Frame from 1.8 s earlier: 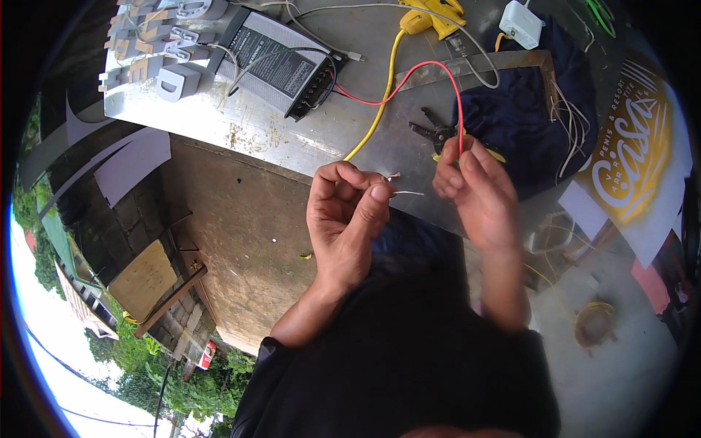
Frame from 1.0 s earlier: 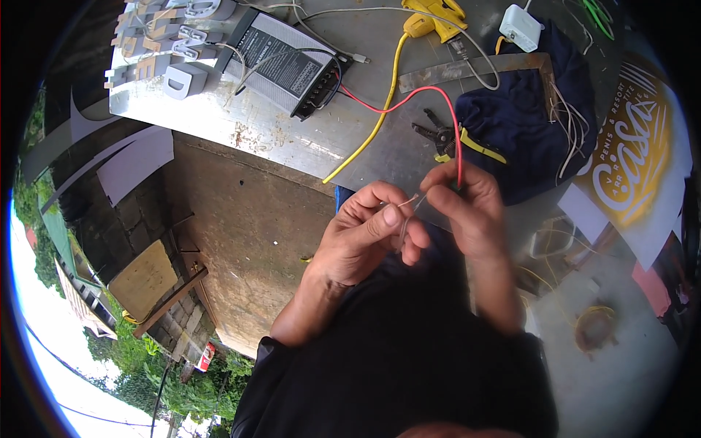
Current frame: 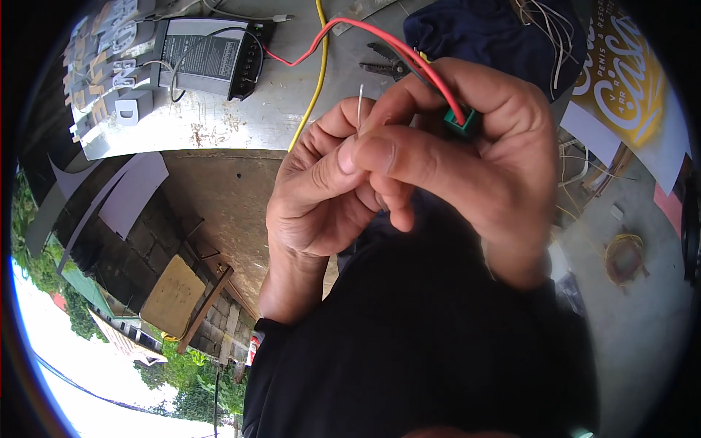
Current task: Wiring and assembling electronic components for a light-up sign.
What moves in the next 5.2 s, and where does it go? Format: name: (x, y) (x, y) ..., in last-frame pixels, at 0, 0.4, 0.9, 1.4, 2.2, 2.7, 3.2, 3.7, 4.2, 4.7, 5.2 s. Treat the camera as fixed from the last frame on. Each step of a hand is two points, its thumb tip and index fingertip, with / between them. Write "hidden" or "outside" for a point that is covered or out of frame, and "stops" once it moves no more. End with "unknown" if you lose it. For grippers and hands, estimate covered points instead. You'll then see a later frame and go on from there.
barrel plug on red cable: (461, 120) (365, 53) (344, 68) (357, 77) (350, 85) (343, 82) (343, 87) (383, 96) (398, 119) (381, 114) (374, 92)
white letter I LED piece with wires: (360, 120) (372, 148) (333, 122) (315, 117) (320, 111) (313, 117) (311, 125) (314, 122) (308, 113) (312, 113) (304, 116)
left hand: (338, 139)/(382, 113) (297, 90)/(318, 59) (271, 95)/(275, 86) (285, 106)/(271, 102) (301, 123)/(289, 122) (297, 131)/(281, 131) (297, 138)/(280, 136) (295, 132)/(288, 127) (312, 133)/(295, 127) (319, 133)/(298, 129) (296, 130)/(277, 129)
right hand: (369, 137)/(374, 126) (323, 54)/(341, 51) (290, 87)/(297, 82) (307, 85)/(305, 89) (372, 68)/(343, 58) (367, 62)/(336, 58) (367, 63)/(335, 64) (349, 121)/(345, 90) (341, 125)/(340, 110) (342, 113)/(351, 123) (391, 57)/(371, 90)

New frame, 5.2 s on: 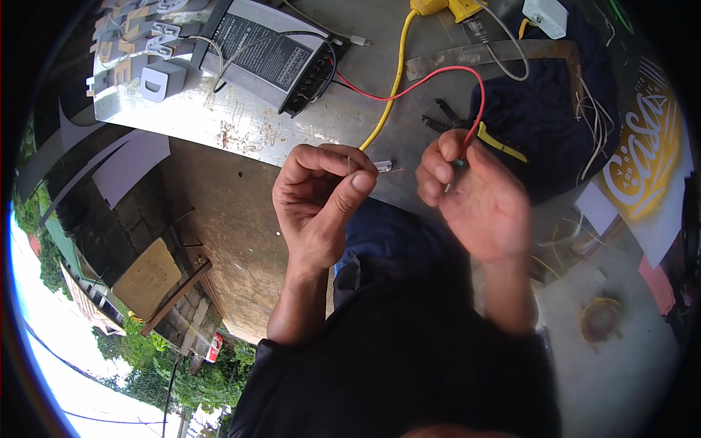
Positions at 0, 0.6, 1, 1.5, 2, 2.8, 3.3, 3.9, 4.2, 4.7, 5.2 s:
barrel plug on red cable: (457, 166) (481, 139) (478, 202) (463, 194) (447, 162) (419, 160) (420, 158) (420, 153) (416, 157) (412, 163) (405, 164)
left hand: (369, 178)/(348, 171) (370, 185)/(361, 173) (377, 182)/(360, 174) (384, 190)/(361, 182) (368, 189)/(344, 182) (369, 199)/(346, 192) (373, 195)/(348, 187) (370, 183)/(365, 159) (374, 185)/(376, 160) (375, 192)/(380, 176) (374, 192)/(382, 176)
right hand: (482, 137)/(456, 164) (487, 138)/(460, 135) (410, 199)/(415, 162) (415, 179)/(420, 184) (459, 151)/(436, 126) (436, 155)/(423, 134) (436, 154)/(428, 131) (424, 158)/(426, 129) (419, 164)/(418, 134) (409, 171)/(412, 146) (402, 167)/(406, 145)

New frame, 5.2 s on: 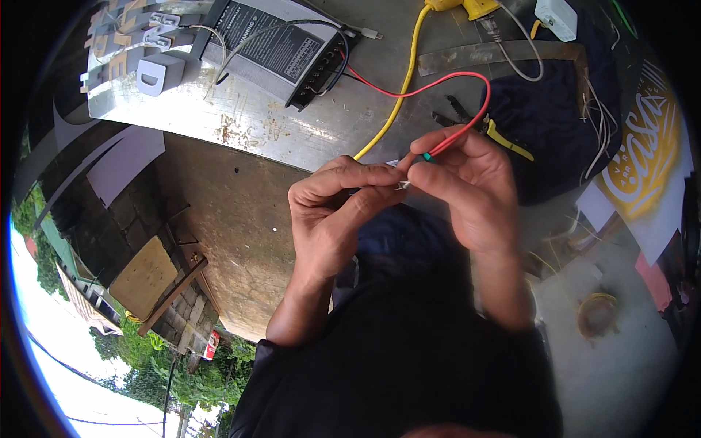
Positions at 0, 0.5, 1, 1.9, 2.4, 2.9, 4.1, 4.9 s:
barrel plug on red cable: (421, 162) (396, 143) (395, 138) (396, 161) (395, 170) (393, 172) (394, 165) (484, 119)
white letter I LED piece with wires: (391, 164) (382, 174) (385, 171) (377, 173) (378, 180) (378, 183) (379, 182) (401, 185)
left hand: (386, 191)/(395, 174) (348, 169)/(360, 149) (350, 160)/(356, 142) (362, 171)/(367, 157) (366, 177)/(370, 165) (366, 178)/(372, 167) (367, 178)/(372, 164) (318, 169)/(309, 135)
right hand: (418, 165)/(421, 143) (387, 151)/(385, 129) (388, 145)/(385, 127) (399, 142)/(389, 137) (395, 150)/(384, 143) (395, 152)/(385, 145) (394, 149)/(386, 141) (472, 118)/(484, 115)

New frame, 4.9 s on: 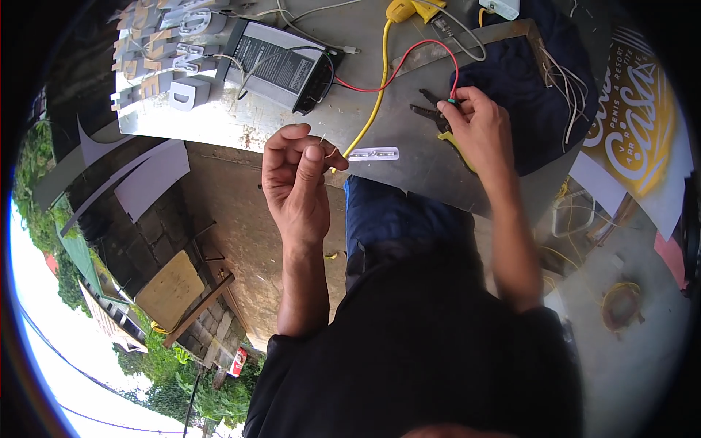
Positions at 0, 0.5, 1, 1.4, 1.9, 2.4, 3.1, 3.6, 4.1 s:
barrel plug on red cable: (451, 104) (432, 103) (432, 103) (432, 103) hidden hidden hidden hidden hidden
white letter I LED piece with wires: (373, 154) (381, 158) (386, 257) (393, 219) (242, 63) (149, 35) hidden outside outside
left hand: (311, 147)/(304, 125) (379, 180)/(374, 166) (291, 206)/(282, 182) (277, 114)/(292, 105) (242, 111)/(256, 80) (147, 38)/(166, 43) (157, 117)/(167, 113) (160, 129)/(169, 128) (166, 127)/(175, 126)
right hand: (442, 105)/(453, 101) (413, 165)/(399, 125) (397, 247)/(393, 231) (398, 226)/(394, 218) (270, 57)/(276, 51) (176, 37)/(165, 4) unknown

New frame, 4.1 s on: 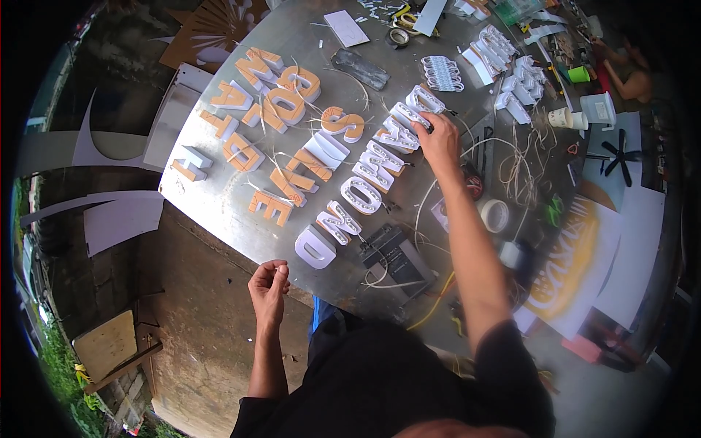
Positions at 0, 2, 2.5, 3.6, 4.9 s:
white letter A LED piece with wires: (395, 136) (396, 135) (422, 148) (466, 330) hidden
left hand: (284, 264)/(285, 263) (285, 264)/(286, 264) (290, 262)/(292, 262) (454, 340)/(458, 328) (499, 404)/(502, 387)
right hand: (415, 122)/(424, 113) (411, 148)/(416, 132) (433, 164)/(443, 150) (468, 350)/(491, 322) (493, 397)/(494, 393)

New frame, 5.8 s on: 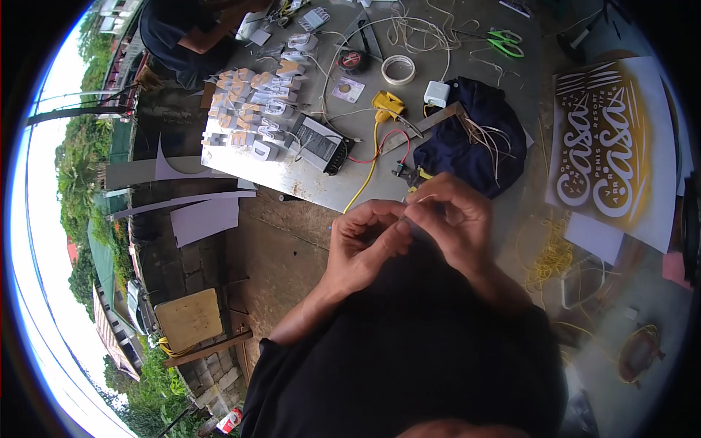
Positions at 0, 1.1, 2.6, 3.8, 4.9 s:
white letter A LED piece with wires: hidden (342, 207) (348, 196) (366, 163) (375, 165)
left hand: (404, 225)/(408, 214) (354, 224)/(356, 221) (338, 194)/(342, 194) (333, 148)/(344, 144) (351, 151)/(357, 147)
right hand: (411, 212)/(415, 198) (363, 213)/(364, 212) (398, 168)/(411, 166) (404, 168)/(395, 171) (392, 162)/(387, 167)

